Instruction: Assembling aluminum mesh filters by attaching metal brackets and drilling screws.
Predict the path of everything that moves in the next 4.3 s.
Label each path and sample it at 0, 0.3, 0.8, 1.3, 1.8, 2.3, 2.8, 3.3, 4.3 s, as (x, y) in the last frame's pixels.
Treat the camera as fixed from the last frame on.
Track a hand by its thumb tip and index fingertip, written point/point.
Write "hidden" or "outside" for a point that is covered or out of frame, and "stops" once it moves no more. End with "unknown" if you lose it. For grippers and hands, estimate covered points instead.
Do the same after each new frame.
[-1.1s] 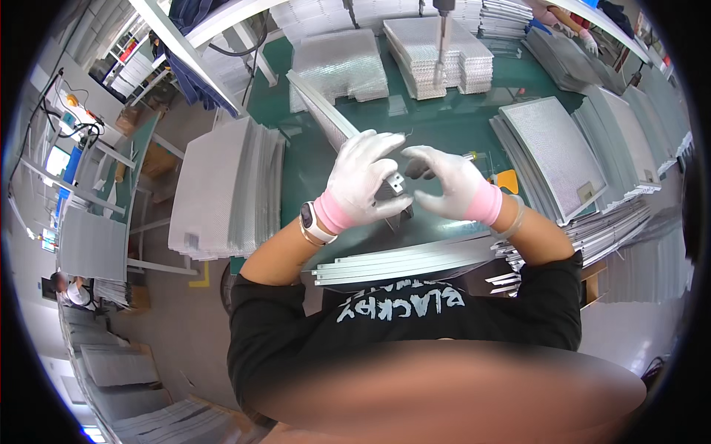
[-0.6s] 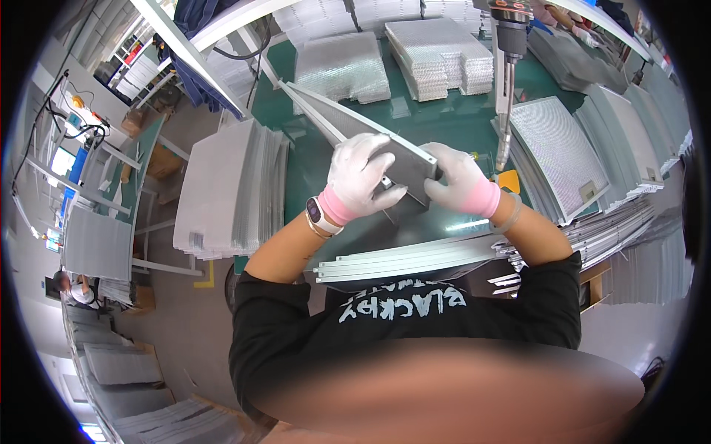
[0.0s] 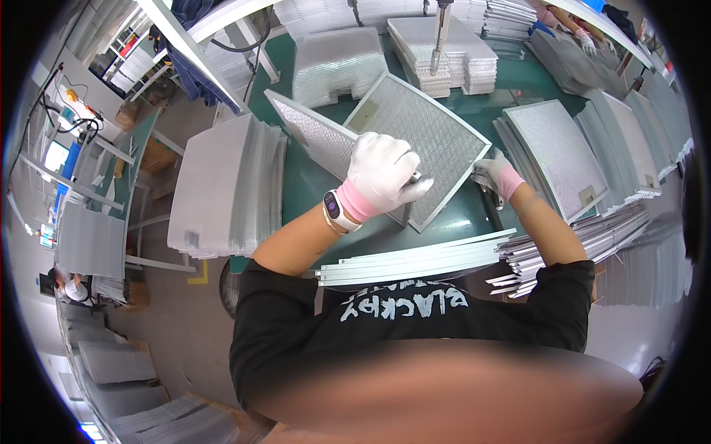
aluminum-framed mesh filter: (336, 148) (334, 148) (330, 146) (329, 151) (345, 149) (331, 163) (314, 180) (335, 206) (335, 206)
aluminum-framed mesh filter: (417, 144) (408, 145) (408, 145) (408, 145) (408, 145) (408, 145) (408, 145) (404, 153) (385, 162)
power drill with gray screw feeder: (443, 9) (443, 9) (437, 35) (395, 76) (357, 86) (364, 89) (465, 31) (513, 29) (455, 50)
left hand: (421, 183)/(410, 169) (420, 180)/(410, 156) (425, 177)/(410, 170) (431, 183)/(418, 176) (425, 189)/(421, 170) (431, 186)/(419, 179) (364, 224)/(361, 206) (469, 156)/(475, 129) (450, 191)/(435, 181)
right hand: (475, 162)/(479, 151) outside outside (340, 8)/outside (307, 22)/(291, 28) (316, 46)/(288, 49) outside unknown

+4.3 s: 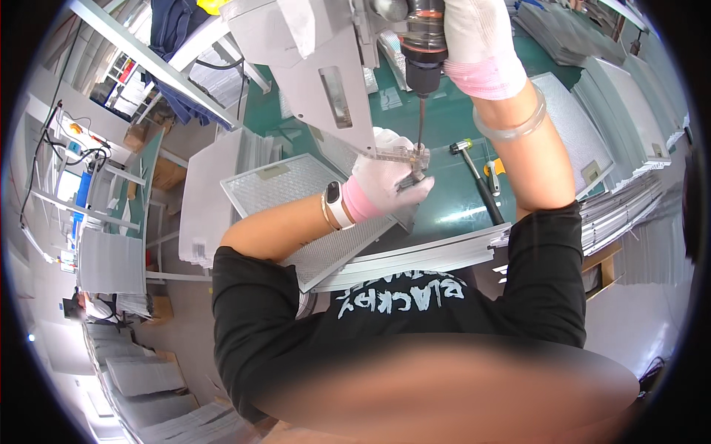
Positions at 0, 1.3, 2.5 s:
aluminum-framed mesh filter: (306, 214) (306, 214) (288, 216)
aluminum-framed mesh filter: (353, 164) hidden (322, 188)
power drill with gray screw feeder: (409, 39) (367, 97) outside
left hand: (429, 185)/(413, 176) (414, 199)/(407, 172) (288, 218)/(307, 204)
right hand: outside (354, 40)/(321, 39) (370, 252)/(333, 207)

